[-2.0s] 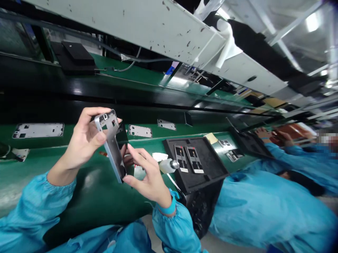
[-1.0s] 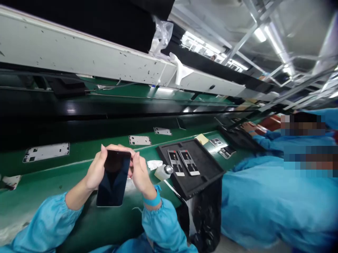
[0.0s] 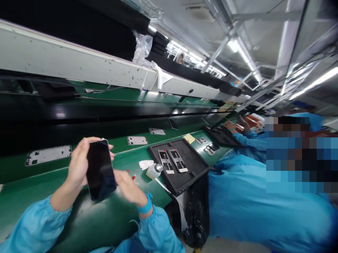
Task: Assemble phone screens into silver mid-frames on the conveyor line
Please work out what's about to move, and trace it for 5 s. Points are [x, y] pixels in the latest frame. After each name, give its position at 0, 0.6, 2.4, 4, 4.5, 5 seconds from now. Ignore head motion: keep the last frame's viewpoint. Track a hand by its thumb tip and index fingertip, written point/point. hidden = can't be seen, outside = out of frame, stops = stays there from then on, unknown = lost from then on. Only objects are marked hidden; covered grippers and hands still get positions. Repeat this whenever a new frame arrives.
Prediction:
silver phone mid-frame: [100, 170] [96, 163] hidden hidden hidden hidden
black phone screen: [100, 170] [96, 163] hidden [140, 129] stops
silver phone mid-frame: [157, 131] [157, 131] hidden [126, 141] [107, 172] [112, 154]
black phone screen: [166, 161] [166, 161] [170, 158] [157, 151] [126, 142] [146, 148]
left hand: [92, 136]/[102, 141] [70, 135]/[89, 133] unknown
right hand: [116, 168]/[107, 182] [99, 183]/[108, 194] [166, 162]/[173, 158] [155, 149]/[151, 153] [140, 155]/[132, 155] [151, 160]/[137, 150]

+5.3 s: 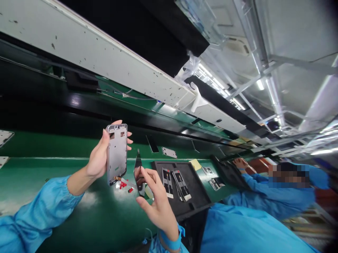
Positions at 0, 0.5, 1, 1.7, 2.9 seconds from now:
silver phone mid-frame: [117, 153] [123, 160] [129, 166] [128, 162] [119, 157]
black phone screen: [139, 174] [133, 170] [130, 162] [125, 161] [116, 156]
left hand: [108, 126]/[122, 123] [118, 142]/[126, 127] [135, 159]/[136, 141] [115, 143]/[137, 140] [106, 119]/[121, 126]
right hand: [135, 196]/[139, 168] [129, 197]/[134, 165] [122, 187]/[133, 154] [119, 185]/[130, 159] [130, 182]/[121, 199]

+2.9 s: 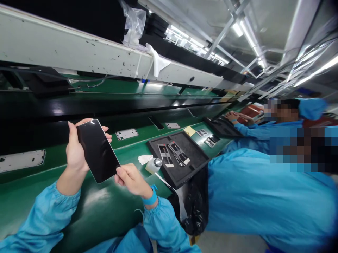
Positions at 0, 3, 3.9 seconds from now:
black phone screen: [98, 150] hidden [135, 130]
silver phone mid-frame: [172, 125] [184, 105] [140, 163]
black phone screen: [165, 155] [186, 148] [159, 145]
left hand: [69, 118]/[91, 120] [176, 93]/[171, 91] [144, 164]/[151, 147]
right hand: [116, 168]/[116, 186] [182, 149]/[178, 149] [164, 146]/[161, 138]

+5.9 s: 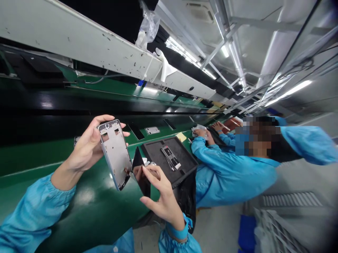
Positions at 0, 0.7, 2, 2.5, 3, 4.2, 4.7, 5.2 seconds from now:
silver phone mid-frame: [116, 155] [124, 162] [127, 175] [132, 186] [115, 157] hidden hidden hidden
black phone screen: [141, 172] [134, 166] [128, 175] [131, 187] [116, 158] hidden [129, 135] [129, 135]
left hand: [102, 125]/[114, 121] [124, 146]/[123, 135] [126, 139]/[143, 148] [133, 151]/[144, 157] [101, 116]/[115, 124] unknown
right hand: [140, 199]/[141, 167] [129, 190]/[135, 154] [151, 154]/[133, 151] [146, 154]/[135, 171] [130, 179]/[120, 200] [144, 168]/[129, 174] [175, 158]/[179, 153] [173, 162]/[179, 155]

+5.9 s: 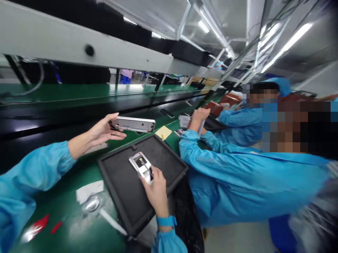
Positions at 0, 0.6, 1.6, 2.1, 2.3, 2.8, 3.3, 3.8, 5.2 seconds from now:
silver phone mid-frame: [133, 124] outside hidden outside hidden hidden hidden outside hidden
black phone screen: [143, 167] [64, 191] outside outside outside outside outside outside outside
left hand: [121, 111]/[124, 122] outside outside unknown
right hand: [144, 175]/[149, 166] [47, 214]/[76, 185] outside [15, 224]/[18, 233] [25, 228]/[29, 233] outside unknown

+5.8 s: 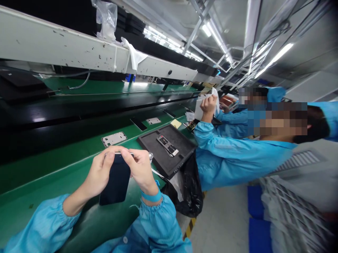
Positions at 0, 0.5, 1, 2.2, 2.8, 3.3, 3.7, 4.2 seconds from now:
silver phone mid-frame: [116, 179] [93, 152] [95, 150] hidden hidden hidden hidden hidden
black phone screen: [116, 180] [93, 152] [95, 150] [118, 132] stops
silver phone mid-frame: [153, 121] [153, 121] [153, 121] [153, 121] [153, 121] [185, 104] [139, 120] [126, 162]
black phone screen: [167, 145] [167, 145] [167, 145] [170, 143] [172, 140] [175, 138] [178, 143] [145, 133]
left hand: [116, 148]/[126, 153] [67, 121]/[87, 122] [68, 122]/[85, 122] [108, 111]/[105, 108] [165, 116]/[163, 112] [172, 112]/[167, 101] [154, 100]/[148, 102] [133, 137]/[145, 136]
right hand: [122, 148]/[128, 166] [109, 166]/[112, 182] [95, 176]/[98, 188] [173, 145]/[174, 144] [167, 149]/[174, 144] [170, 145]/[177, 144] [180, 138]/[180, 143] [158, 140]/[151, 135]

